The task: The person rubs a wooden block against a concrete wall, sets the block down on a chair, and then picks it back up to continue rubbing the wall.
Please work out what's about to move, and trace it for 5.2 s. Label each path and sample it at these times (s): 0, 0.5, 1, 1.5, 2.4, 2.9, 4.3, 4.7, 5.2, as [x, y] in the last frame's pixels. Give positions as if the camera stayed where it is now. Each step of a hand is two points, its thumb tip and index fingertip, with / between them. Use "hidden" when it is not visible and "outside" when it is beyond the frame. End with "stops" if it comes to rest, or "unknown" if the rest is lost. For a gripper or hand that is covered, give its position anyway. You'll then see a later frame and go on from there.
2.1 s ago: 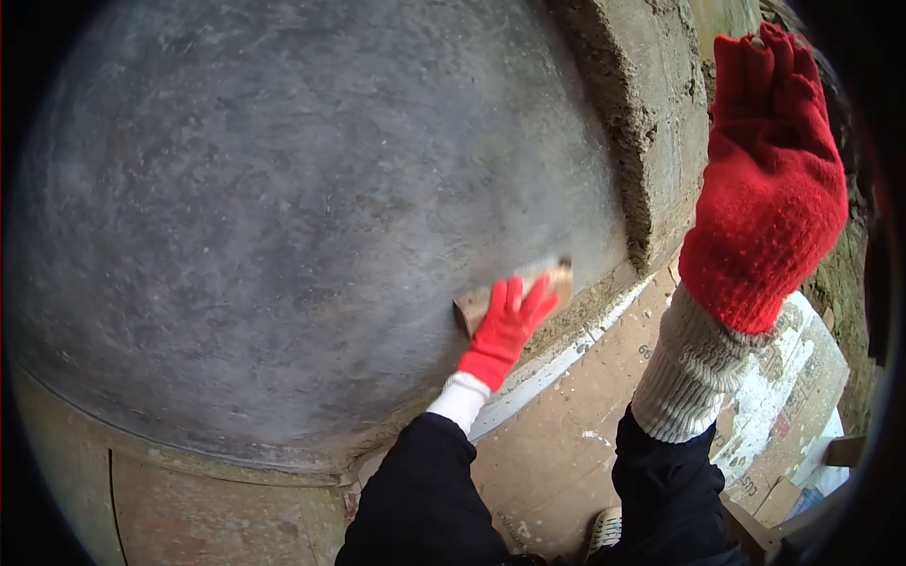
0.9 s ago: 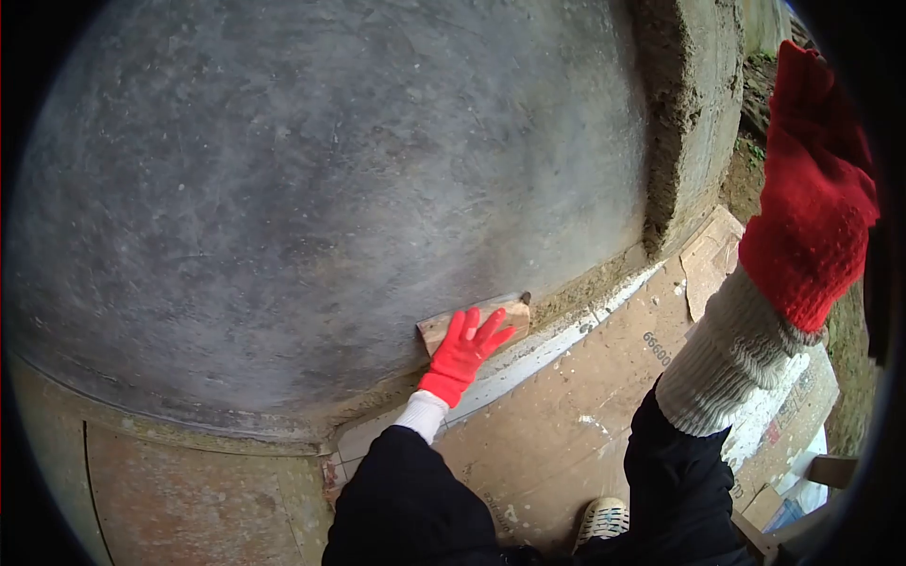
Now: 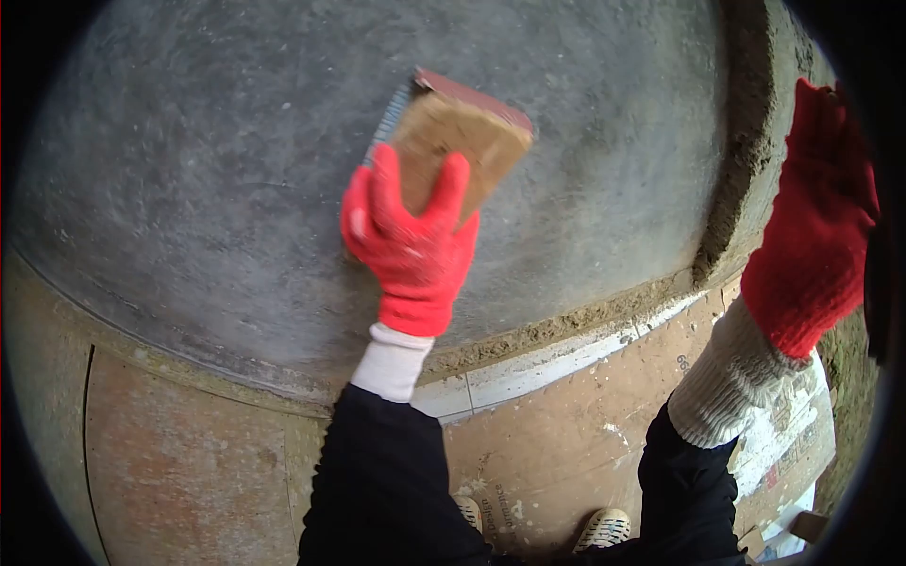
wooden sanding block: [436, 167] [432, 203] [454, 287] [361, 141] [442, 295] [426, 337] [312, 298] [249, 286] [267, 316]
left hand: [472, 207]/[465, 175] [461, 233]/[452, 204] [472, 304]/[477, 280] [237, 239]/[203, 228] [167, 302]/[177, 278] [178, 314]/[184, 292] [211, 301]/[213, 305] [217, 307]/[215, 308] [207, 308]/[206, 308]

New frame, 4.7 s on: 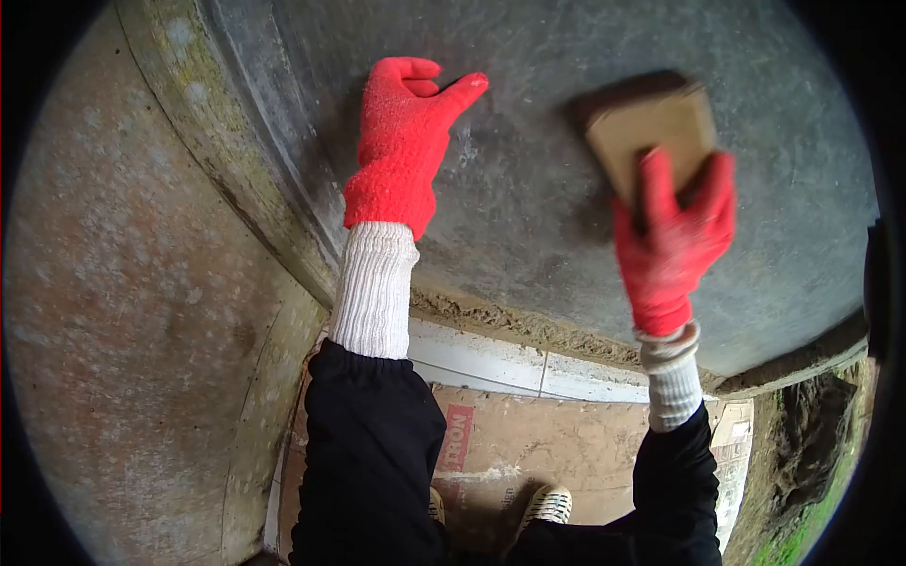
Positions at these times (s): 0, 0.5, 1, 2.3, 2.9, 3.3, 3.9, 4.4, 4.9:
wooden sanding block: [654, 149] [577, 180] [515, 233] [445, 269] [398, 268] [425, 263] [422, 262] [419, 272] [433, 272]
left hand: [494, 81]/[432, 71] [488, 63]/[435, 57] [635, 83]/[585, 61] outside [622, 15]/outside [661, 43]/[624, 13] [677, 70]/[647, 41] [691, 89]/[667, 57] [766, 92]/[735, 73]
right hand: [623, 197]/[634, 162] [572, 216]/[568, 179] [523, 249]/[519, 220] [433, 281]/[412, 269] [395, 240]/[383, 215] [425, 270]/[400, 253] [414, 278]/[389, 268] [407, 281]/[387, 269] [424, 285]/[399, 274]

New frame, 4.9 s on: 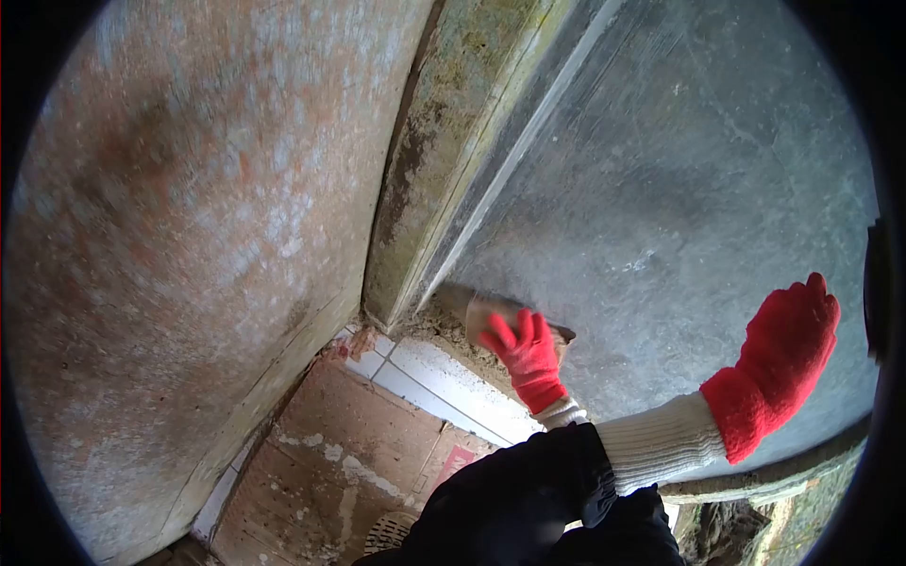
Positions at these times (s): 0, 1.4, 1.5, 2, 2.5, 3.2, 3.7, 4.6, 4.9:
wooden sanding block: [518, 328] [527, 312] [523, 330] [522, 340] [537, 312] [706, 412] [697, 420] [697, 433] [705, 465]
left hand: [815, 336]/[809, 321] [807, 355]/[802, 340] [802, 357]/[800, 343] [821, 365]/[812, 351] [795, 359]/[787, 343] [794, 284]/[789, 255] [787, 311]/[778, 273] [695, 423]/[726, 409] [693, 413]/[720, 415]
right hand: [499, 335]/[488, 318] [797, 324]/[807, 312] [793, 325]/[803, 308] [508, 337]/[511, 322] [734, 307]/[754, 301] [679, 400]/[725, 417] [676, 411]/[710, 424] [680, 433]/[704, 436] [699, 451]/[712, 469]

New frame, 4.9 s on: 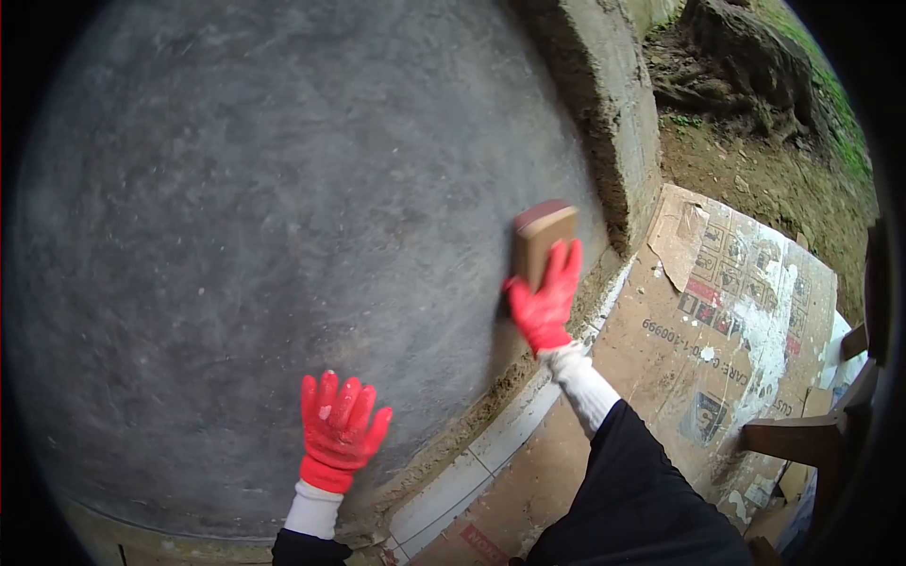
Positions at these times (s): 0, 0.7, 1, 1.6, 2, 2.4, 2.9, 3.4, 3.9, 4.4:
wooden sanding block: [544, 255] [576, 258] [514, 258] [538, 245] [464, 91] [537, 245] [549, 254] [561, 263] [566, 246] [556, 254]
left hand: [378, 408]/[366, 387] [371, 390]/[359, 369] [370, 391]/[357, 370] [372, 389]/[360, 366] [375, 387]/[365, 362] [371, 383]/[355, 361] [368, 385]/[353, 364] [361, 387]/[344, 366] stops
right hand: [514, 275]/[555, 237] [553, 254]/[600, 239] [487, 294]/[523, 246] [506, 269]/[553, 232] [441, 137]/[481, 62] [506, 241]/[566, 208] [535, 235]/[589, 219] [542, 250]/[593, 232] [534, 249]/[587, 210] [556, 273]/[575, 225]

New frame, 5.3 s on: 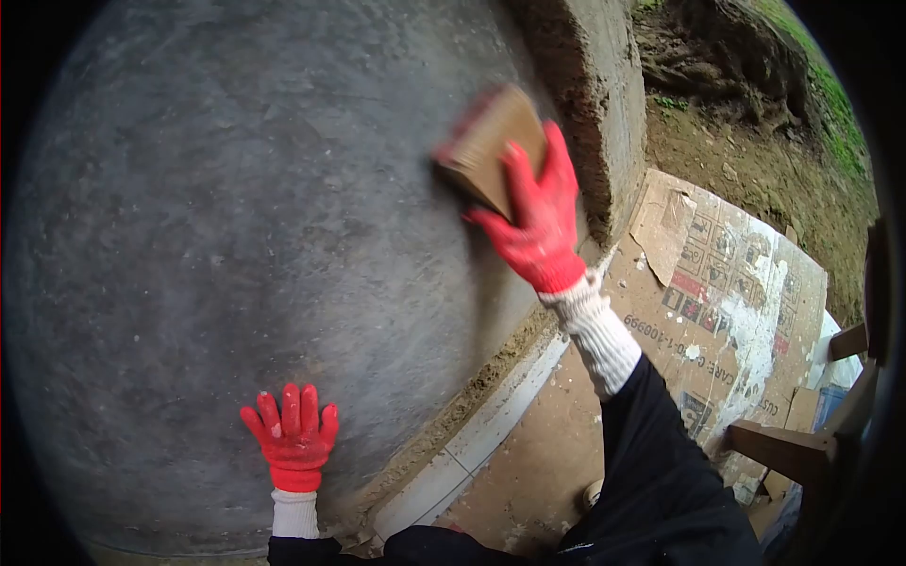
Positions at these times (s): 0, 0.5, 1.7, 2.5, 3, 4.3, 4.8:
wooden sanding block: [498, 158] [440, 299] [408, 321] [528, 253] [547, 233] [460, 306] [530, 229]
left hand: [322, 403]/[301, 383] [322, 403]/[300, 384] [330, 420]/[297, 418] [331, 418]/[297, 389] [332, 414]/[301, 385] stops
right hand: [476, 209]/[502, 143] [438, 332]/[444, 295] [430, 347]/[407, 331] [496, 262]/[550, 225] [523, 228]/[577, 203] [440, 343]/[459, 300] [491, 235]/[554, 195]

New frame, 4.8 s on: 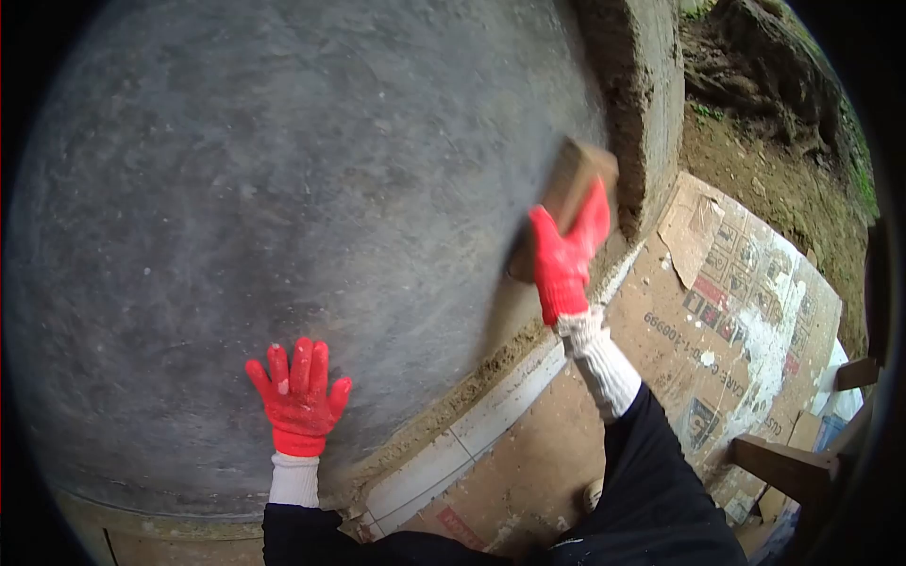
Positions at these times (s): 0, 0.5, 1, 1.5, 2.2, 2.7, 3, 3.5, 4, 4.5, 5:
wooden sanding block: [566, 209] [573, 227] [571, 234] [567, 182] [543, 101] [523, 45] outside [582, 217] outside [496, 26] [563, 165]
left hand: [343, 375]/[315, 342] [341, 371]/[317, 340] [346, 371]/[325, 341] [344, 375]/[312, 346] [337, 372]/[315, 347] [333, 361]/[287, 340] [287, 347]/[226, 331] [299, 357]/[241, 364] [303, 351]/[252, 360] [296, 357]/[243, 364] [295, 360]/[239, 366]
right hand: [526, 210]/[593, 179] [551, 212]/[611, 192] [552, 223]/[607, 196] [525, 195]/[593, 132] [498, 137]/[543, 38] [487, 103]/[514, 3] unknown

